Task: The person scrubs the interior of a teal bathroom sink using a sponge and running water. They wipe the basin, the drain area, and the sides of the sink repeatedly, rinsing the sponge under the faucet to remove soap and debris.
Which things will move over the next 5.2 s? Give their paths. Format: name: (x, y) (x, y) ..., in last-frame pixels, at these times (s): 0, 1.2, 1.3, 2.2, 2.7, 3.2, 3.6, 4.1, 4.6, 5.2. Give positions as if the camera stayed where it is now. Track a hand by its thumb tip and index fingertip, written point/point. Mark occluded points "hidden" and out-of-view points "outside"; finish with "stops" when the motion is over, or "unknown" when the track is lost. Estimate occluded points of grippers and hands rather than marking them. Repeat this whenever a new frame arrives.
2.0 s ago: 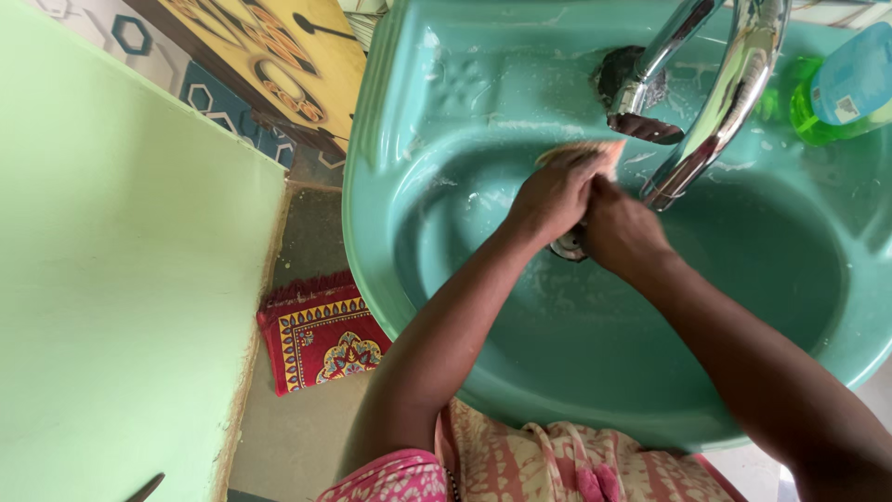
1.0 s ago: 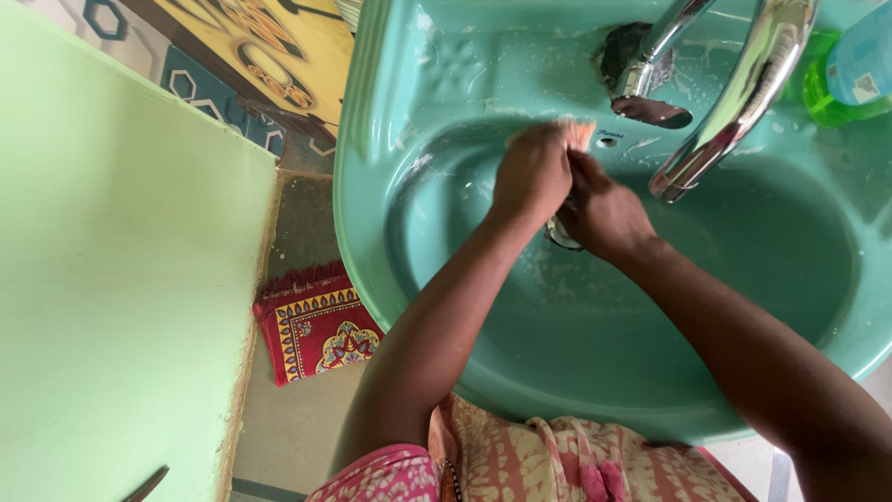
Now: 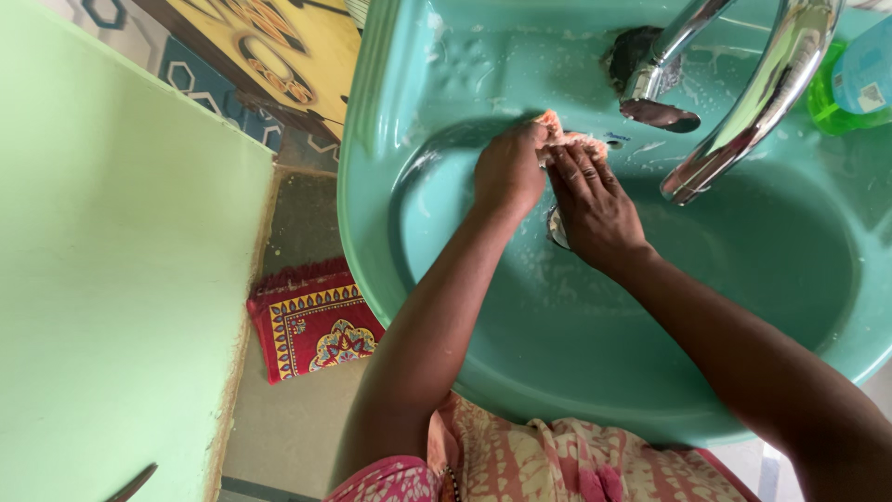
orange scrub sponge: (569, 141) (603, 134) (594, 146) (601, 132) (599, 138) (599, 132) (602, 132) (594, 135) (601, 137) (585, 149)
left hand: (530, 158)/(544, 137) (561, 149)/(579, 112) (559, 163)/(572, 141) (569, 145)/(584, 126) (566, 152)/(582, 131) (570, 150)/(588, 115) (567, 153)/(584, 119) (568, 159)/(562, 135) (579, 151)/(582, 120) (565, 157)/(566, 151)
right hand: (566, 205)/(556, 160) (591, 205)/(589, 145) (581, 220)/(579, 161) (568, 227)/(581, 153) (571, 225)/(571, 182) (572, 198)/(571, 156) (565, 216)/(568, 170) (568, 212)/(575, 163) (556, 217)/(574, 155) (559, 219)/(566, 163)

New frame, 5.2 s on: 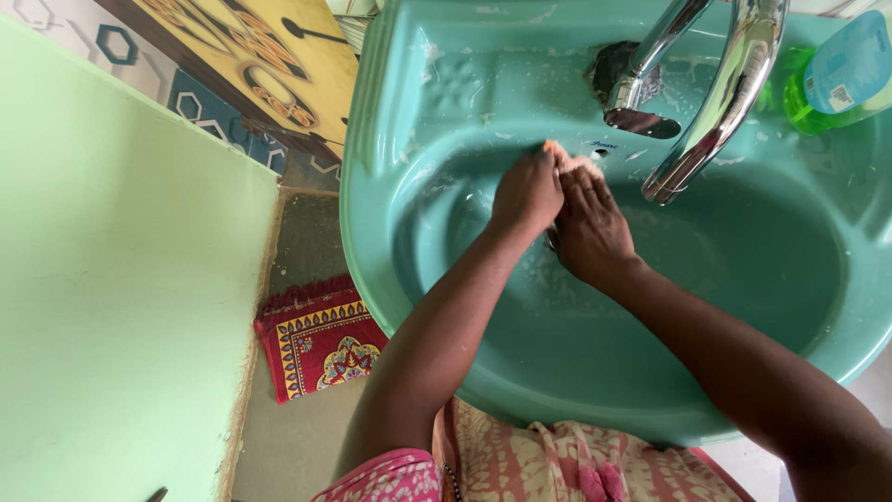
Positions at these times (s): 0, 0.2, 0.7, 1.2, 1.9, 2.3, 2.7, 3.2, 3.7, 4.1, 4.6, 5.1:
orange scrub sponge: (573, 163) (567, 144) (568, 147) (591, 152) (575, 114) (553, 159) (530, 154) (521, 155) (488, 189) (478, 189) (498, 276) (464, 270)
left hand: (554, 172)/(555, 166) (536, 149)/(536, 151) (544, 145)/(544, 136) (571, 174)/(577, 146) (564, 159)/(578, 120) (549, 186)/(549, 159) (524, 156)/(513, 172) (552, 177)/(537, 146) (522, 198)/(514, 192) (499, 207)/(500, 187) (512, 280)/(519, 268) (504, 272)/(505, 258)
right hand: (551, 231)/(555, 177) (555, 218)/(552, 166) (551, 224)/(550, 170) (568, 215)/(573, 171) (570, 202)/(567, 150) (563, 231)/(552, 180) (561, 200)/(555, 167) (561, 196)/(554, 168) (568, 214)/(568, 192) (567, 213)/(569, 192) (558, 220)/(561, 201) (568, 211)/(558, 206)

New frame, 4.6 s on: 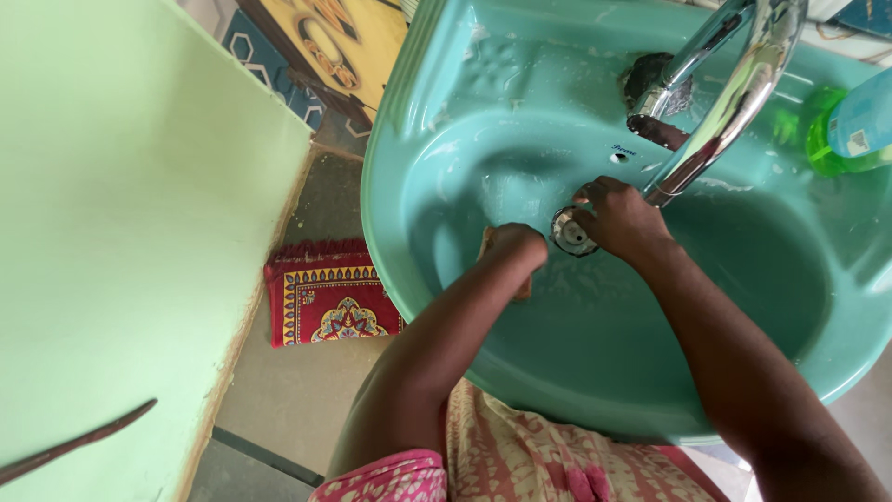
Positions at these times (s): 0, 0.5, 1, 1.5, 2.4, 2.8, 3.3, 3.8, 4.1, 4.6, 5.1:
orange scrub sponge: (505, 262) (473, 252) (514, 184) (504, 159) (503, 131) (554, 136) (477, 112) (420, 184) (483, 309) (430, 245) (433, 131)
left hand: (518, 269)/(526, 258) (511, 260)/(515, 247) (520, 200)/(528, 183) (513, 189)/(508, 178) (505, 154)/(498, 132) (540, 180)/(557, 146) (488, 162)/(473, 124) (449, 233)/(444, 226) (503, 298)/(501, 293) (476, 250)/(470, 242) (455, 178)/(446, 161)
right hand: (575, 216)/(580, 199) (585, 210)/(577, 204) (564, 219)/(567, 201) (550, 227)/(551, 206) (564, 207)/(573, 185) (544, 218)/(545, 186) (512, 194)/(502, 155) (454, 258)/(450, 235) (509, 340)/(498, 327) (474, 281)/(472, 274) (437, 202)/(433, 165)

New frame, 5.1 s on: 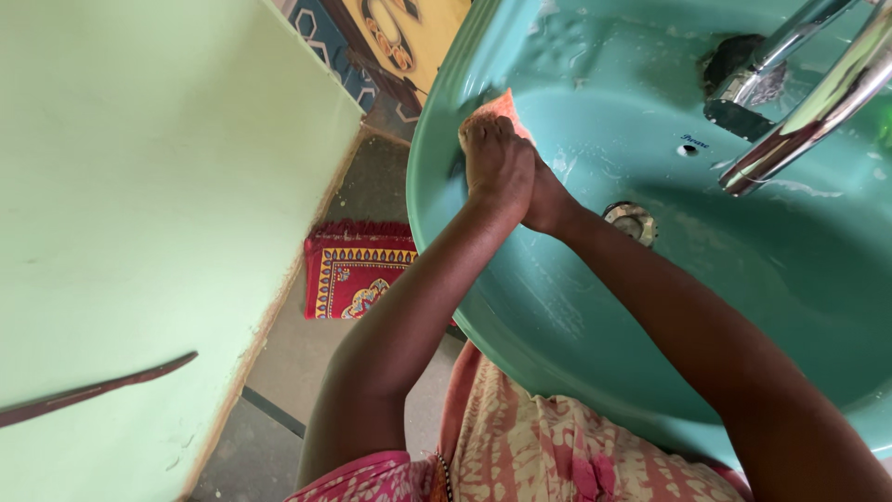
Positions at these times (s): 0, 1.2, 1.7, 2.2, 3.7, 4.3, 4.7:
orange scrub sponge: (495, 117) (567, 345) (636, 384) (580, 313) (573, 334) (554, 348) (545, 327)
left hand: (513, 168)/(505, 150) (560, 286)/(558, 276) (592, 310)/(591, 300) (594, 293)/(594, 287) (622, 358)/(629, 342) (546, 348)/(556, 340) (549, 332)/(558, 325)
right hand: (492, 191)/(490, 153) (623, 333)/(608, 328) (660, 319)/(650, 313) (662, 306)/(652, 289) (658, 293)/(664, 270) (647, 294)/(647, 269) (651, 292)/(649, 267)

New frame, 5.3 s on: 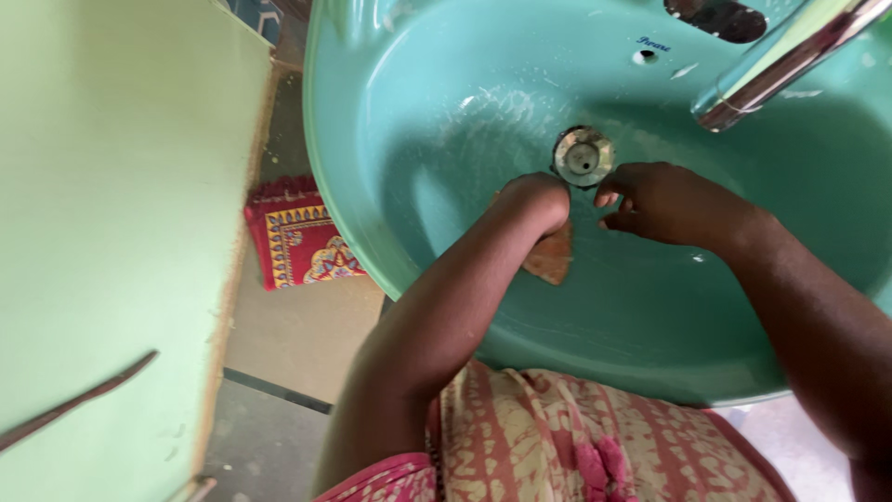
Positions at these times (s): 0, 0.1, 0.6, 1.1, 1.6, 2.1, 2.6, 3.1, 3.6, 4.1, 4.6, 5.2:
orange scrub sponge: (549, 254) (552, 250) (565, 294) (725, 264) (794, 153) (809, 111) (634, 52) (632, 48) (518, 4) (628, 80) (614, 94) (658, 30)
left hand: (535, 239)/(540, 234) (532, 232)/(537, 228) (558, 253)/(555, 257) (730, 311)/(747, 278) (751, 237)/(787, 178) (747, 193)/(788, 125) (624, 94)/(636, 56) (605, 85)/(612, 58) (491, 31)/(485, 31) (602, 111)/(604, 95) (615, 110)/(616, 90) (621, 75)/(630, 41)
right hand: (605, 225)/(600, 202) (602, 235)/(594, 213) (565, 284)/(559, 276) (733, 303)/(756, 290) (787, 219)/(807, 182) (798, 168)/(804, 149) (641, 104)/(643, 56) (631, 117)/(637, 54) (499, 84)/(491, 22) (626, 163)/(613, 114) (614, 160)/(617, 99) (622, 120)/(632, 53)

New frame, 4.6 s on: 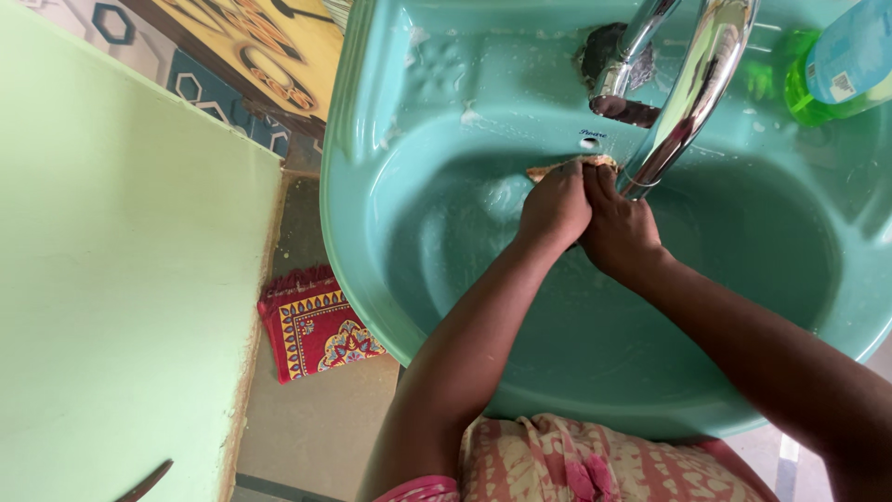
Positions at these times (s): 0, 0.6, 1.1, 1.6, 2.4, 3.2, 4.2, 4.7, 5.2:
orange scrub sponge: (577, 167) (600, 120) (605, 120) (609, 128) (620, 138) (607, 116) (604, 119) (593, 129) (586, 120)
left hand: (580, 180)/(579, 164) (577, 155)/(580, 129) (579, 152)/(581, 128) (578, 150)/(579, 133) (585, 157)/(600, 131) (558, 130)/(569, 122) (577, 154)/(580, 142) (577, 150)/(579, 142) (578, 143)/(574, 132)
right hand: (585, 222)/(580, 171) (584, 189)/(583, 138) (594, 190)/(586, 139) (598, 204)/(586, 156) (614, 186)/(606, 162) (595, 182)/(582, 135) (599, 188)/(589, 138) (601, 188)/(585, 141) (602, 187)/(594, 133)

